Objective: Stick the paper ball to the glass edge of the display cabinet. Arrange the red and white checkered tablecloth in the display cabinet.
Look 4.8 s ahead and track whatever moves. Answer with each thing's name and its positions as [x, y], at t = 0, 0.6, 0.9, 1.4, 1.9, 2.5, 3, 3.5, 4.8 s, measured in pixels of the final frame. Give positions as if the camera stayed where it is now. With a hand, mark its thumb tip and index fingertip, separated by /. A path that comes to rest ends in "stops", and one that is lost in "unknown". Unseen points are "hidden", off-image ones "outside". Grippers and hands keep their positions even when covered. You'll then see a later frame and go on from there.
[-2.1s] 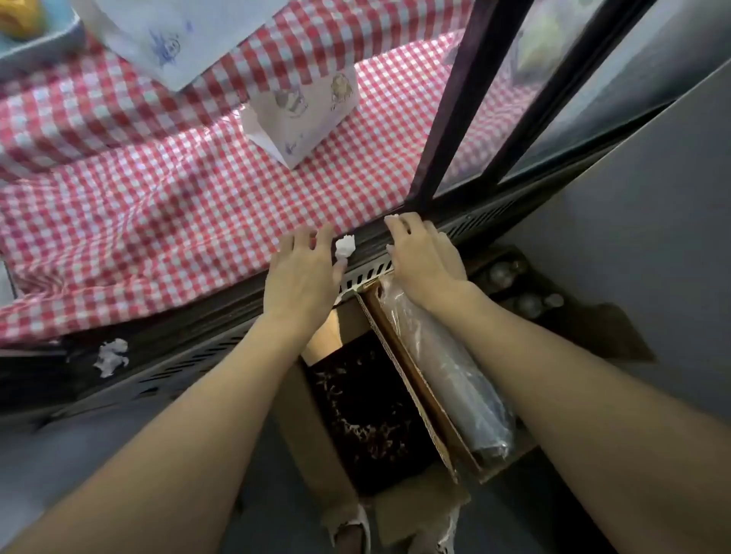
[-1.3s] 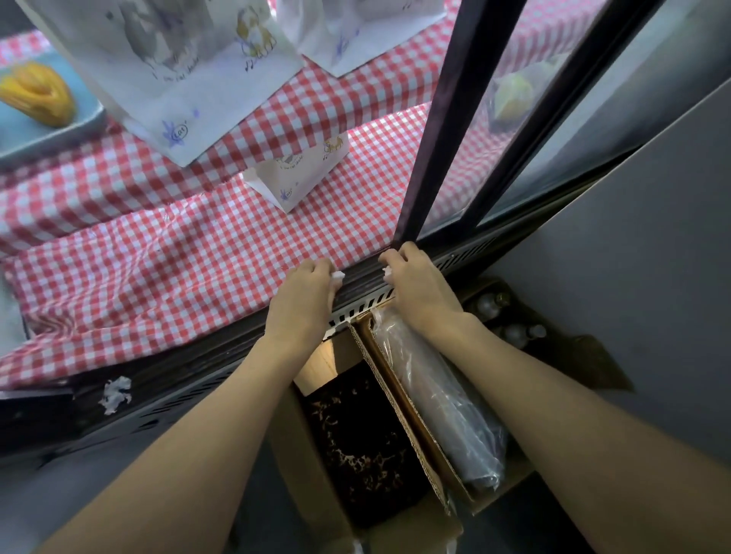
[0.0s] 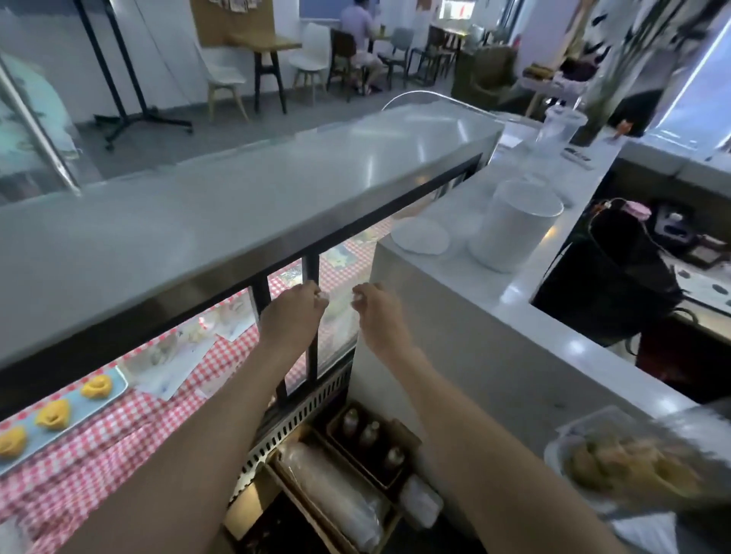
small white paper ball: [323, 296] [433, 177] hidden hidden hidden hidden hidden hidden hidden
small white paper ball: [356, 298] [479, 180] hidden hidden hidden hidden hidden hidden hidden
red and white checkered tablecloth: [103, 508] [103, 508] [103, 508] [103, 508] [103, 508] [103, 508] [103, 508] [103, 508] [145, 450]
left hand: [322, 291]/[317, 296] [433, 171]/[423, 181] [516, 163]/[507, 164] [526, 193]/[517, 180] [486, 176]/[468, 187] [346, 287]/[330, 281] [198, 399]/[177, 396] [107, 481]/[85, 489] [93, 473]/[68, 468]
right hand: [364, 304]/[359, 294] [482, 185]/[481, 176] [557, 169]/[556, 160] [549, 197]/[555, 188] [530, 177]/[529, 172] [379, 283]/[378, 278] [230, 381]/[242, 373] [150, 456]/[153, 442] [115, 460]/[114, 441]

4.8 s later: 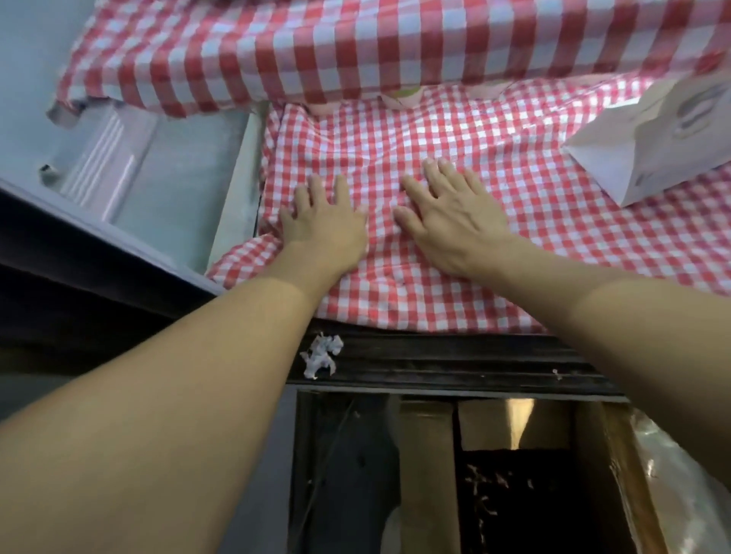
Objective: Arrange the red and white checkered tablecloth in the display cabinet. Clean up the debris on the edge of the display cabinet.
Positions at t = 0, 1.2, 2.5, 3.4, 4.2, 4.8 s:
red and white checkered tablecloth: [503, 206] [555, 224] [494, 206] [513, 218] [497, 206] [497, 206]
left hand: [359, 204]/[334, 172] [315, 276]/[321, 254] [313, 259]/[302, 204] [285, 309]/[306, 256] [251, 430]/[251, 418] [245, 429]/[248, 428]
right hand: [400, 203]/[409, 171] [400, 283]/[397, 245] [387, 266]/[403, 221] [412, 311]/[407, 306] [342, 377]/[339, 336] [340, 369]/[290, 344]

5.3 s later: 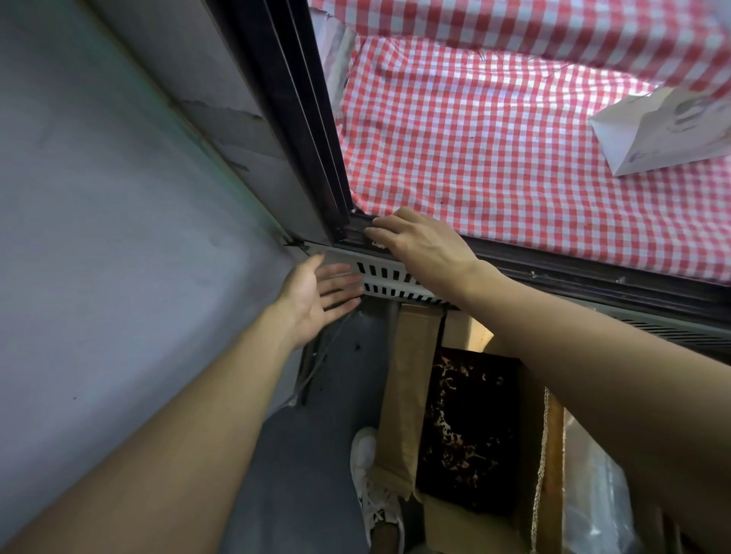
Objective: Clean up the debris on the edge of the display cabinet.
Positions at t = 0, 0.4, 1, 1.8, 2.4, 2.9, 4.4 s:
ragged crumpled white paper scrap: [382, 226] [386, 224] [392, 222] [337, 266] [337, 268] [338, 272] [334, 288]
left hand: [322, 255]/[350, 271] [316, 256]/[343, 258] [332, 248]/[364, 251] [334, 242]/[367, 236] [342, 237]/[361, 240] [337, 242]/[346, 243] [338, 258]/[341, 264]
right hand: [404, 243]/[373, 221] [421, 251]/[399, 239] [394, 212]/[388, 212] [344, 281]/[346, 277] [341, 276]/[339, 258] [395, 205]/[397, 205] [446, 224]/[430, 221]

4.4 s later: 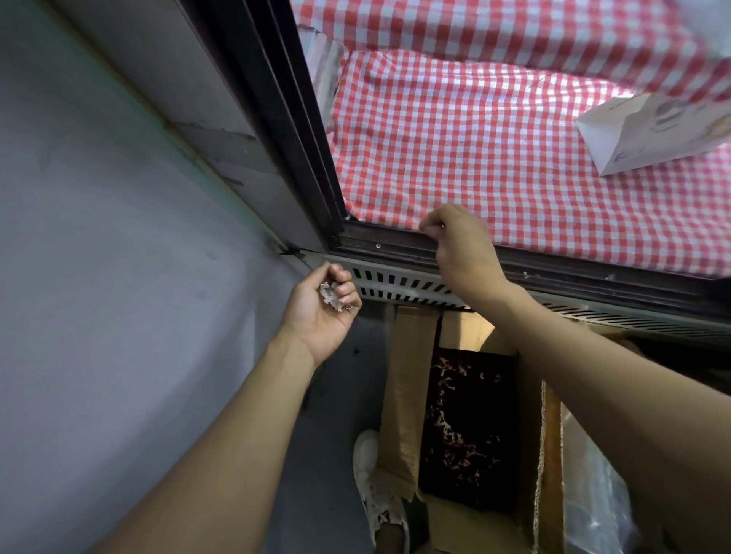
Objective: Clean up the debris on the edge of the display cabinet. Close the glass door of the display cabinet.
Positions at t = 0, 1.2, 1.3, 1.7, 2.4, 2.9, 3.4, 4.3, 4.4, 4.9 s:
ragged crumpled white paper scrap: [331, 295] outside outside outside [645, 296] [498, 288] [307, 308] [214, 324] [228, 317] hidden
left hand: [335, 265]/[337, 272] outside outside outside [646, 237]/[686, 248] [495, 228]/[520, 238] [293, 253]/[308, 259] [224, 277]/[212, 286] [235, 271]/[225, 278] unknown
right hand: [439, 228]/[423, 226] outside outside outside outside outside [571, 167]/[564, 135] [321, 101]/[306, 127] [326, 76]/[305, 137] unknown

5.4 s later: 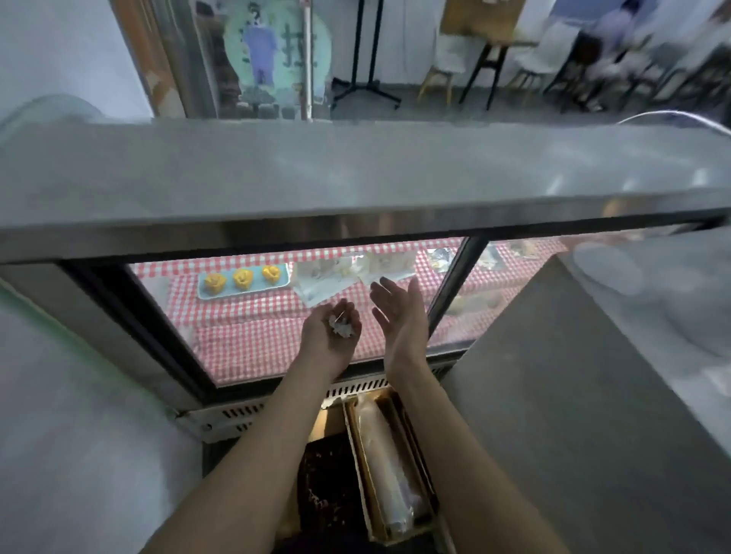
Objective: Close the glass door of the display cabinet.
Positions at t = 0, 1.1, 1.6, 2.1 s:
ragged crumpled white paper scrap: [340, 326] [670, 229] outside hidden
left hand: [337, 306]/[348, 305] [673, 207]/[706, 204] outside outside
right hand: [409, 283]/[378, 282] outside outside outside

